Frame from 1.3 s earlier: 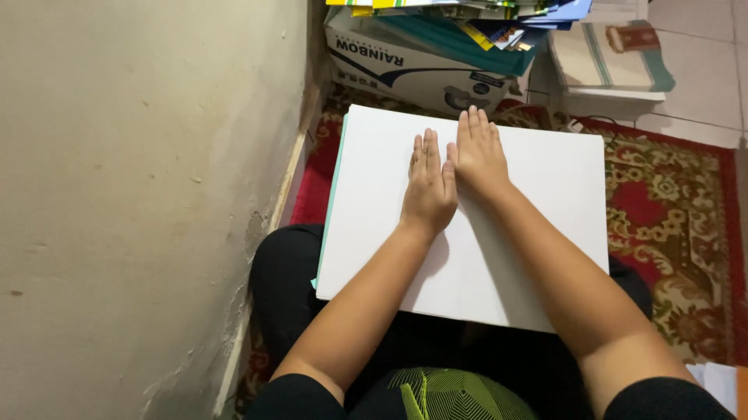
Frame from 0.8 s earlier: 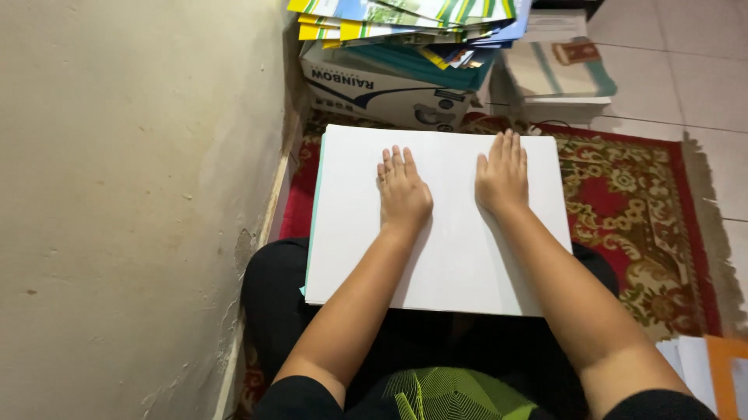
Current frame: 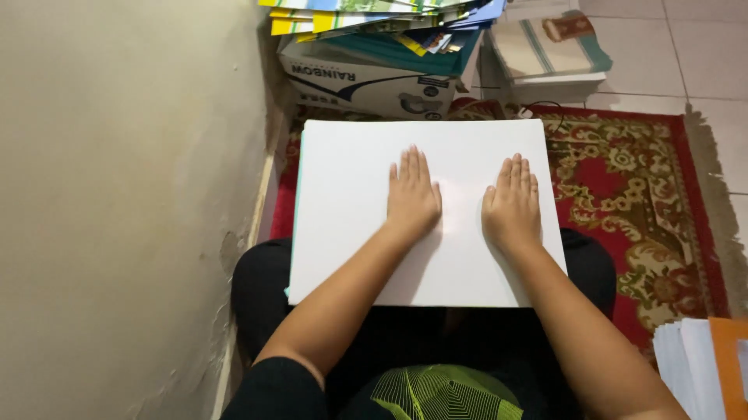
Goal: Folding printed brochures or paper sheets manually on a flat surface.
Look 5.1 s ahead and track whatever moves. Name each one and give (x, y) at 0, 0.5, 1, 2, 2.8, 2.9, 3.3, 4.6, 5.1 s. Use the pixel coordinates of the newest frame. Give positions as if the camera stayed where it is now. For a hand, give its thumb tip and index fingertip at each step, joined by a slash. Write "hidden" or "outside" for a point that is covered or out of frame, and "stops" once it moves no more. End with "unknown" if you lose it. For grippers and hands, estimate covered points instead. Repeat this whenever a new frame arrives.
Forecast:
left hand: (438, 185)/(424, 156) (444, 140)/(425, 109) (427, 210)/(415, 178) (418, 213)/(407, 182) (423, 134)/(413, 113) (421, 145)/(412, 119) (423, 228)/(424, 199) (415, 189)/(409, 162) (414, 191)/(407, 164)
right hand: (492, 187)/(508, 163) (491, 188)/(507, 162) (475, 193)/(493, 163) (424, 152)/(441, 132) (430, 153)/(446, 137) (428, 153)/(446, 137) (430, 155)/(447, 137) (430, 161)/(443, 143) (421, 154)/(422, 129)

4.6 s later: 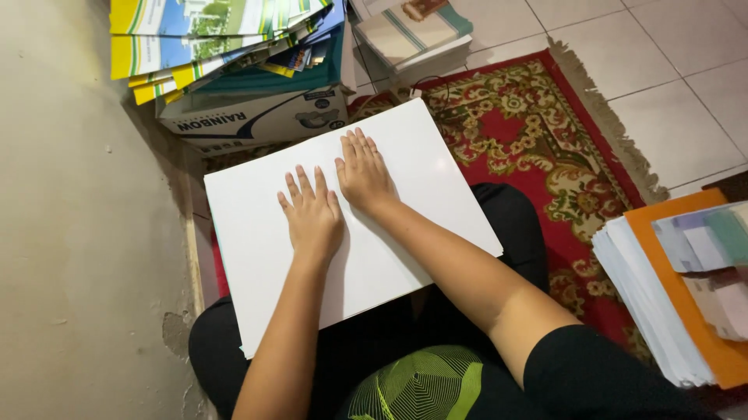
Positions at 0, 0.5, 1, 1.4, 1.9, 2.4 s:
left hand: (332, 191)/(318, 169) (332, 194)/(316, 171) (331, 191)/(317, 168) (309, 132)/(312, 132) (293, 131)/(289, 119) (277, 127)/(281, 118)
right hand: (337, 160)/(344, 139) (328, 157)/(320, 134) (326, 152)/(317, 131) (326, 155)/(320, 131) (329, 139)/(323, 115) (266, 17)/(278, 8)

